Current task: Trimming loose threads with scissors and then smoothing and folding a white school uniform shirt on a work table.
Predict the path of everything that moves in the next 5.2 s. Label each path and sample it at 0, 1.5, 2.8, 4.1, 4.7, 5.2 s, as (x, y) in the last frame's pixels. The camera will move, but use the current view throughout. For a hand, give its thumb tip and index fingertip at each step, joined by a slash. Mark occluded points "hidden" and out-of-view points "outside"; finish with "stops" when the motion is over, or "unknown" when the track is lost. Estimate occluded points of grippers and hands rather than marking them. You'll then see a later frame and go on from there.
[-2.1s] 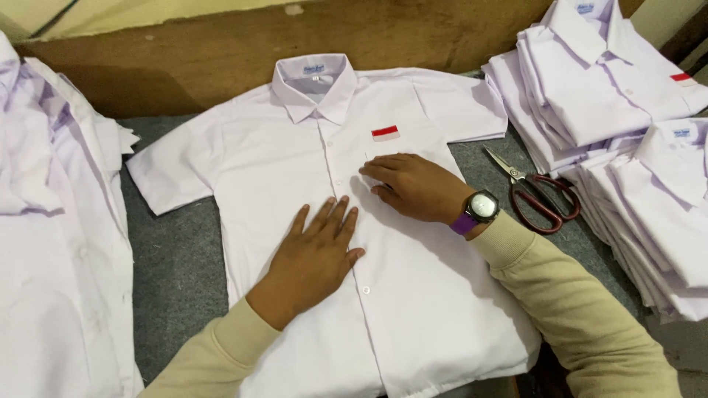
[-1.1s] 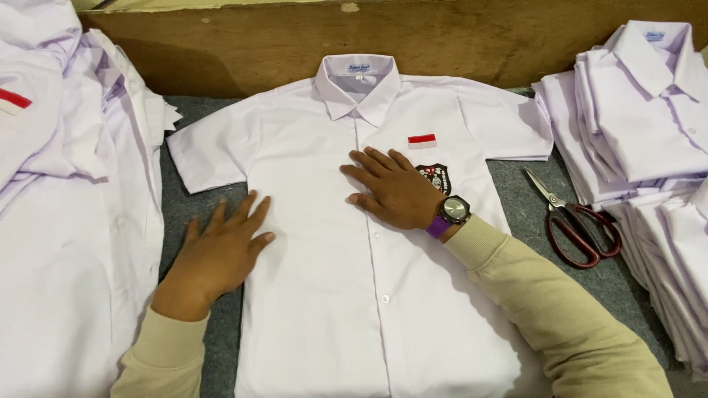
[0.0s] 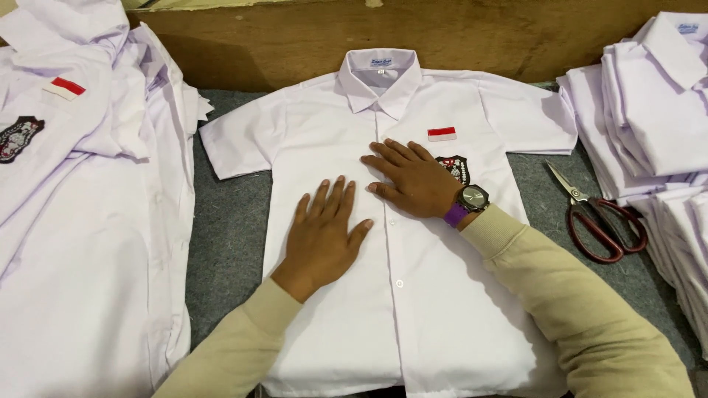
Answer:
left hand: (368, 217)/(348, 186) (344, 135)/(320, 106) (377, 211)/(377, 181) (394, 231)/(404, 202) (385, 209)/(383, 178) (338, 176)/(325, 145)
right hand: (368, 186)/(363, 162) (373, 178)/(376, 146) (389, 249)/(381, 210) (405, 241)/(395, 218) (406, 250)/(390, 239) (412, 249)/(391, 238)

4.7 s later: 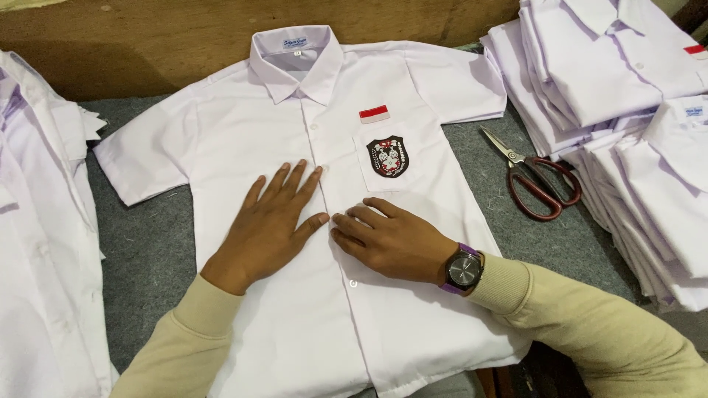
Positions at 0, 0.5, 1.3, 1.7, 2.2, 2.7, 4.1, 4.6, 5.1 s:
white short-sleeved school shirt: (334, 210) (334, 210) (334, 210) (334, 210) (338, 199) (325, 189) hidden hidden (271, 201)
scissors with dark red handles: (531, 175) (531, 175) (531, 175) (531, 175) (531, 175) (531, 175) (522, 190) outside outside
left hand: (326, 208)/(320, 173) (269, 179)/(249, 146) (357, 266)/(361, 220) (357, 272)/(360, 221) (456, 70)/(468, 39) (494, 31)/(496, 33) unknown
right hand: (358, 245)/(339, 237) (363, 243)/(340, 236) (379, 186)/(380, 149) (426, 131)/(435, 112) (484, 109)/(503, 96) (484, 105)/(504, 92) (499, 213)/(516, 184) outside (694, 178)/(701, 164)

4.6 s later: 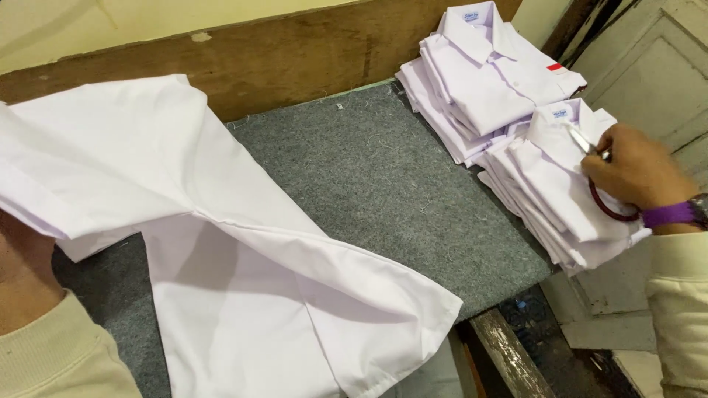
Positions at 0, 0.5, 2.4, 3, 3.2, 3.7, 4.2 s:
white short-sleeved school shirt: hidden (232, 243) (298, 253) (297, 253) (291, 255) (289, 244) (293, 246)
right hand: (587, 158)/(604, 155) (569, 171)/(571, 160) (473, 305)/(458, 278) (345, 116)/(343, 111) (354, 113)/(356, 110) (368, 99)/(373, 100) (390, 88)/(386, 90)

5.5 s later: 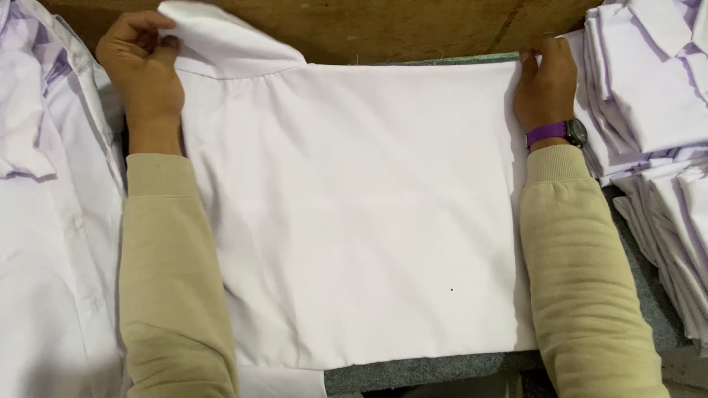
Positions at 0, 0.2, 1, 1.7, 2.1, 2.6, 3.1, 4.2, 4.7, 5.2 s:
white short-sleeved school shirt: (354, 210) (354, 210) (358, 217) (371, 231) stops
left hand: (176, 48)/(171, 25) (164, 62)/(135, 36) (202, 47)/outside (302, 129)/(283, 95) (264, 121)/(240, 104) (244, 118)/(223, 100) (254, 117)/(233, 76) (352, 332)/(343, 277) (317, 333)/(279, 280) (566, 374)/(511, 299)
right hand: (533, 55)/(526, 51) (551, 42)/(548, 37) (525, 70)/(515, 58) (363, 115)/(372, 86) (418, 129)/(436, 100) (297, 143)/(306, 111) (463, 122)/(481, 83) (395, 326)/(398, 268) (641, 335)/(624, 315) outside

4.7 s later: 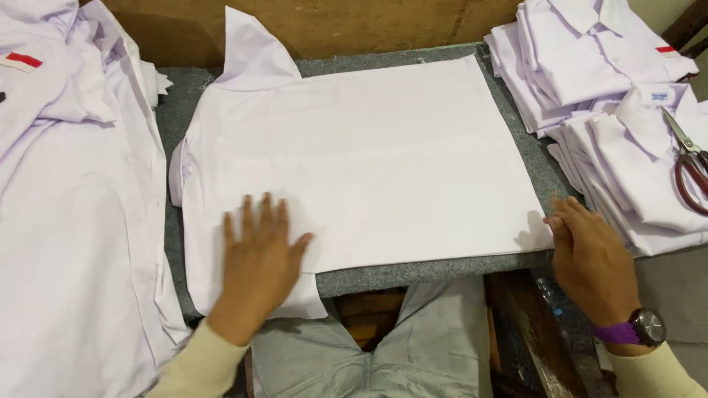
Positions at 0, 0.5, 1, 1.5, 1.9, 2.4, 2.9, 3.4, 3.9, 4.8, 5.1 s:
left hand: (309, 235)/(280, 199) (492, 242)/(452, 194) (643, 345)/(671, 340) (353, 207)/(415, 184) (283, 222)/(332, 221) (250, 280)/(311, 194) (361, 256)/(349, 219) (304, 257)/(289, 222) (264, 224)/(237, 194) (183, 188)/(175, 198) (163, 188)/(175, 202)
right hand: (556, 225)/(547, 216) outside/(668, 240) outside (348, 327)/(319, 257) (342, 369)/(285, 308) (320, 356)/(273, 303) (337, 335)/(293, 272) (402, 248)/(397, 202) (482, 236)/(498, 190) (195, 118)/(177, 124) (183, 114)/(192, 120)

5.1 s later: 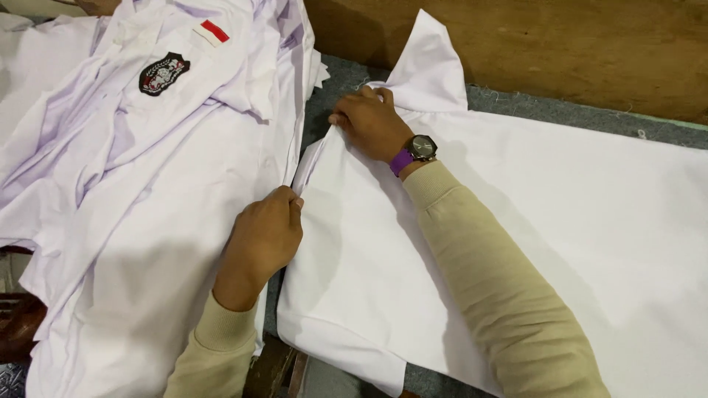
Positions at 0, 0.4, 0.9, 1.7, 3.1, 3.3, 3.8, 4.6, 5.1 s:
white short-sleeved school shirt: (498, 243) (500, 249) (498, 249) (485, 251) stops
left hand: (290, 199)/(294, 211) (293, 203)/(293, 212) (298, 216)/(287, 220) (403, 174)/(391, 149) (404, 106)/(376, 91) (417, 109)/(400, 76) (485, 288)/(479, 238) (422, 300)/(427, 248) (380, 327)/(394, 274)
right hand: (332, 119)/(337, 124) (327, 109)/(339, 114) (316, 115)/(342, 113) (529, 239)/(544, 204) (648, 158)/(686, 145) (673, 161)/outside (526, 339)/(543, 289) (601, 364)/(623, 312) outside/(653, 355)

